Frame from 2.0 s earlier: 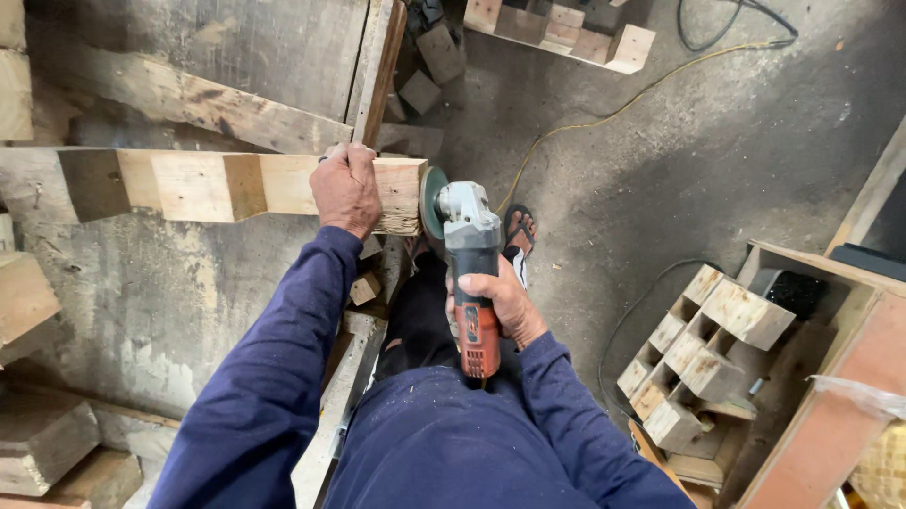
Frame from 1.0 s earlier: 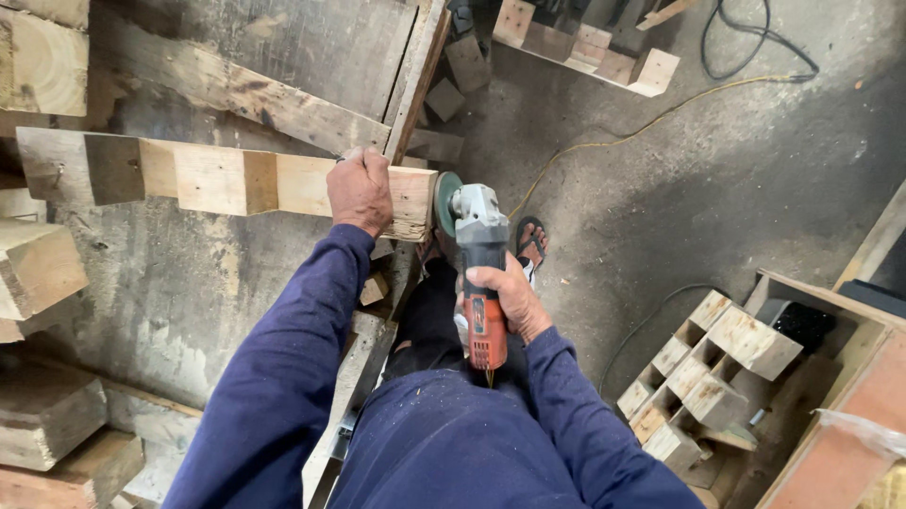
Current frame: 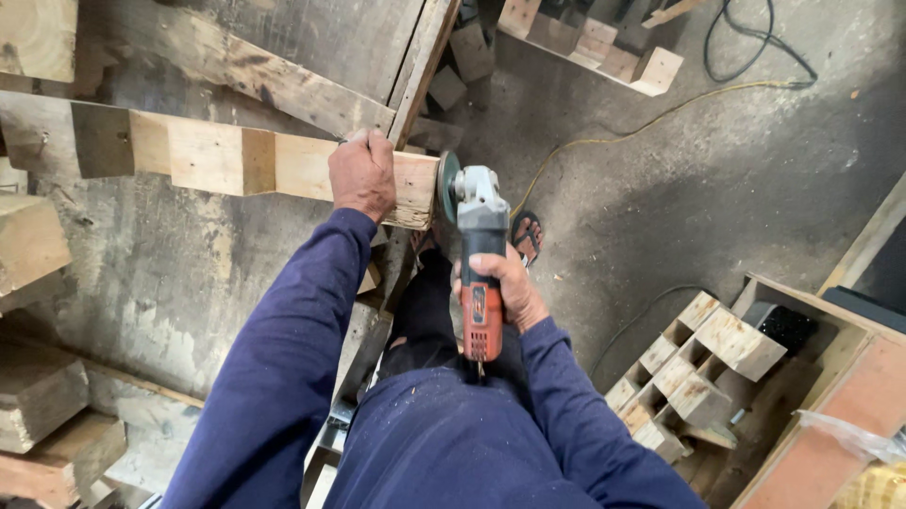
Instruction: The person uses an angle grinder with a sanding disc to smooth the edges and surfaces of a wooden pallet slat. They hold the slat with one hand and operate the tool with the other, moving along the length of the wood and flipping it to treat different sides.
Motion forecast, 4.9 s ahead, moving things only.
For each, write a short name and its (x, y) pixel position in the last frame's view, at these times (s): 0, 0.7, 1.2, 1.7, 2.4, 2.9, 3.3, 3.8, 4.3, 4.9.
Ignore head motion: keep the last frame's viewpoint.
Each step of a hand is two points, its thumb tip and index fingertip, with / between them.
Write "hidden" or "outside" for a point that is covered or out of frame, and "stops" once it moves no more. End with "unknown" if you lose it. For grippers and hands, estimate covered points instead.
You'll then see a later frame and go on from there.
orange and grey angle grinder: (481, 257) (480, 265) (474, 296) (475, 291) (483, 266) (488, 256) (484, 271) (473, 300) (475, 291) (507, 301)
wooden pallet slat with three blocks: (234, 160) (233, 152) (239, 159) (232, 156) (233, 157) (231, 148) (231, 156) (229, 163) (232, 164) (270, 147)
left hand: (377, 135)/(379, 154) (380, 127)/(381, 146) (380, 124)/(381, 145) (377, 122)/(381, 142) (380, 124)/(382, 144) (383, 127)/(382, 146) (379, 127)/(381, 145) (375, 121)/(377, 143) (374, 124)/(378, 143) (301, 159)/(268, 135)
right hand: (477, 270)/(464, 263) (474, 279)/(465, 268) (469, 304)/(461, 286) (467, 303)/(459, 292) (482, 269)/(467, 263) (485, 268)/(472, 262) (480, 279)/(469, 270) (466, 305)/(456, 295) (466, 296)/(463, 281) (485, 334)/(523, 276)

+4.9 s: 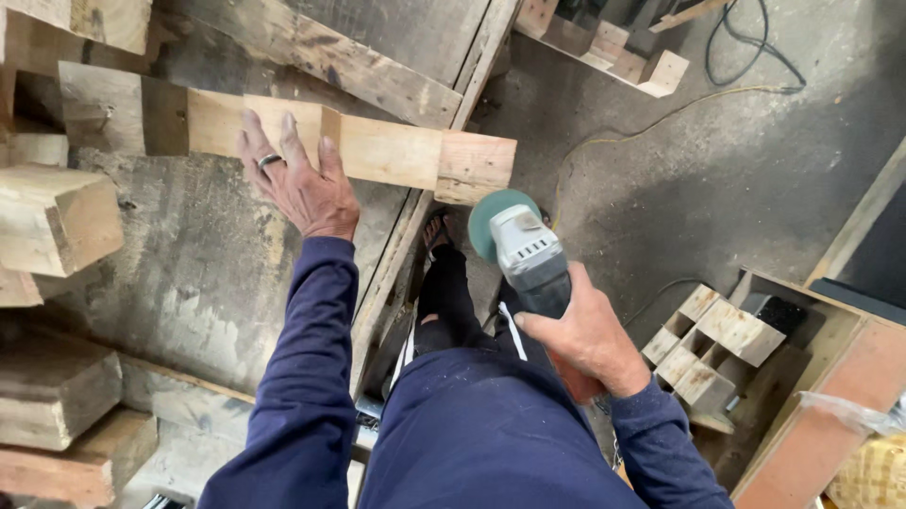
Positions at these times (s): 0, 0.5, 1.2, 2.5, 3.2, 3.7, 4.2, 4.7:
orange and grey angle grinder: (544, 290) (510, 271) (489, 254) (525, 219) (584, 231) (626, 246) (678, 147) (660, 149)
wooden pallet slat with three blocks: (294, 137) (269, 113) (266, 103) (247, 103) (254, 111) (241, 155) (204, 222) (204, 222)
left hand: (326, 151)/(293, 126) (329, 146)/(301, 116) (333, 147)/(305, 120) (330, 145)/(301, 118) (334, 149)/(306, 121) (334, 150)/(304, 121) (600, 285)/(592, 238) (600, 280)/(578, 224)
right hand: (525, 322)/(555, 265) (489, 297)/(525, 253) (471, 286)/(509, 234) (519, 253)/(545, 208) (563, 261)/(601, 218) (599, 274)/(624, 227) (692, 142)/(644, 149) (671, 134)/(625, 143)

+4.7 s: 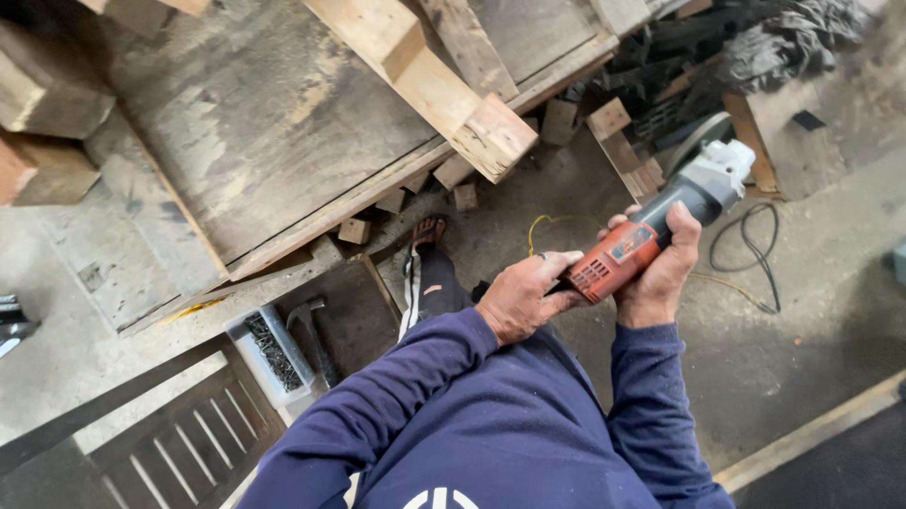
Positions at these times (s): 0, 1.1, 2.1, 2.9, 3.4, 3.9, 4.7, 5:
orange and grey angle grinder: (668, 216) (588, 283) (603, 314) (550, 330) (505, 332) (487, 274) (525, 287) (529, 284)
wooden pallet slat with three blocks: (382, 35) outside (376, 16) (601, 95) (648, 132) (648, 115) (707, 113) (708, 106)
left hand: (584, 305)/(582, 254) (421, 74)/(426, 13) (329, 137)/(345, 49) (456, 219)/(479, 157) (485, 185)/(525, 153) (496, 179)/(545, 151) (544, 171)/(573, 156) (548, 173)/(573, 158)
right hand: (681, 206)/(640, 207) (586, 277)/(573, 274) (586, 308)/(606, 305) (544, 321)/(547, 319) (500, 324)/(501, 319) (490, 262)/(478, 264) (528, 292)/(505, 281) (534, 290)/(503, 276)

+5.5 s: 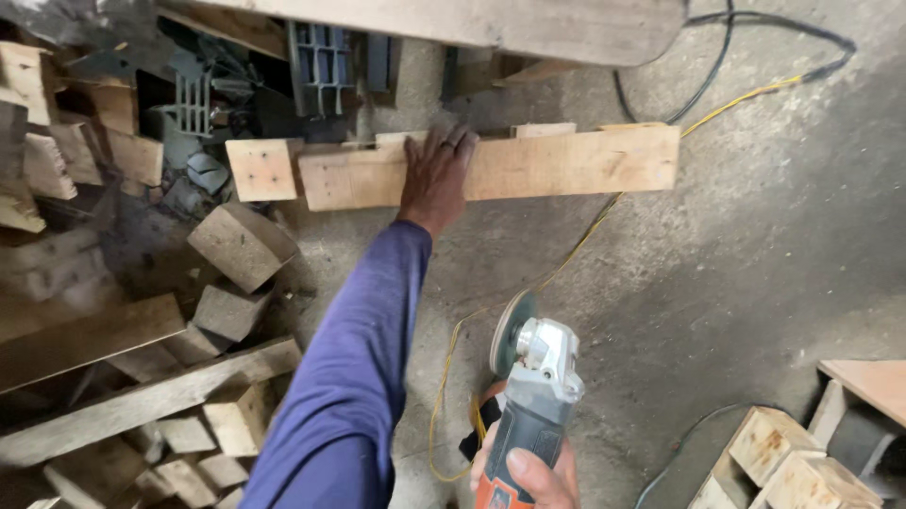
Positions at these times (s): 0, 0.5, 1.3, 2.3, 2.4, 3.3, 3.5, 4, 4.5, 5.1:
orange and grey angle grinder: (529, 427) (542, 414) (515, 431) outside outside (148, 508) (153, 508) (133, 496) (120, 489) (152, 485)
wooden pallet slat with three blocks: (488, 168) (450, 152) outside outside outside hidden hidden hidden hidden hidden
left hand: (452, 177)/(468, 140) (434, 172)/(442, 137) (429, 339)/(400, 307) outside outside outside outside outside outside outside
right hand: (523, 461)/(503, 406) (531, 440)/(509, 398) (503, 458)/(500, 408) outside outside outside/(173, 484) outside/(168, 485) outside/(154, 469) outside/(143, 466) outside/(175, 455)

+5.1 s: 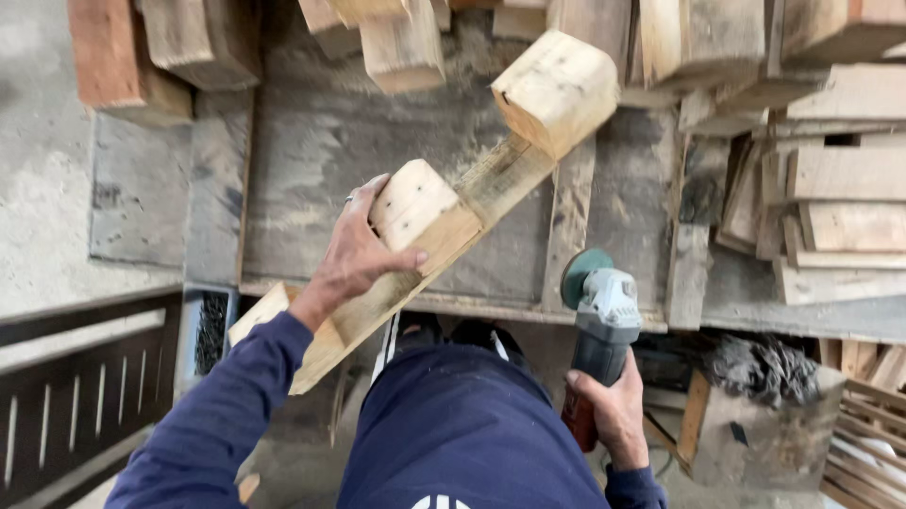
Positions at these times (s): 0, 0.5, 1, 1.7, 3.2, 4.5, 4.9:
orange and grey angle grinder: (600, 351) (618, 362) (580, 333) (588, 335) (608, 331) (516, 275) (513, 280)
wooden pallet slat with three blocks: (429, 226) (450, 278) (459, 265) (439, 261) (362, 233) (428, 187) (431, 205)
left hand: (424, 257)/(382, 174) (423, 284)/(421, 261) (446, 284)/(419, 269) (456, 211)/(432, 218) (276, 199)/(290, 222) (435, 234)/(419, 159) (437, 247)/(415, 182)
right hand: (575, 373)/(595, 344) (600, 391)/(611, 351) (572, 374)/(569, 323) (574, 364)/(574, 327) (591, 370)/(592, 330) (492, 304)/(509, 279) (485, 311)/(504, 282)

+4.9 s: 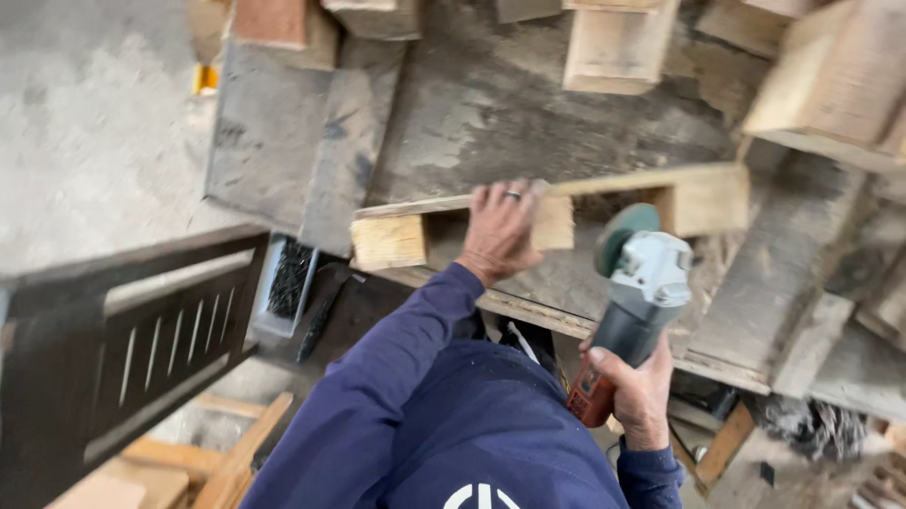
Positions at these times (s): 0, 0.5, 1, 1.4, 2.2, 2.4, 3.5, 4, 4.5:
orange and grey angle grinder: (630, 322) (616, 336) (631, 337) (633, 338) (632, 333) (631, 316) (555, 294) (529, 296) (554, 331)
wooden pallet slat with three blocks: (549, 209) (513, 211) (511, 220) (513, 229) (515, 232) (506, 222) (532, 232) (543, 240) (543, 240)
left hand: (537, 250)/(538, 179) (497, 256)/(503, 182) (538, 254)/(555, 183) (546, 265)/(556, 193) (516, 264)/(488, 181) (517, 259)/(502, 177) (437, 237)/(398, 198) (418, 281)/(396, 265) (589, 352)/(575, 325)
right hand: (593, 349)/(615, 317) (586, 363)/(612, 328) (600, 356)/(622, 328) (601, 353)/(628, 320) (620, 369)/(645, 309) (612, 362)/(635, 310) (534, 325)/(550, 287) (508, 330)/(531, 280) (553, 393)/(570, 310)

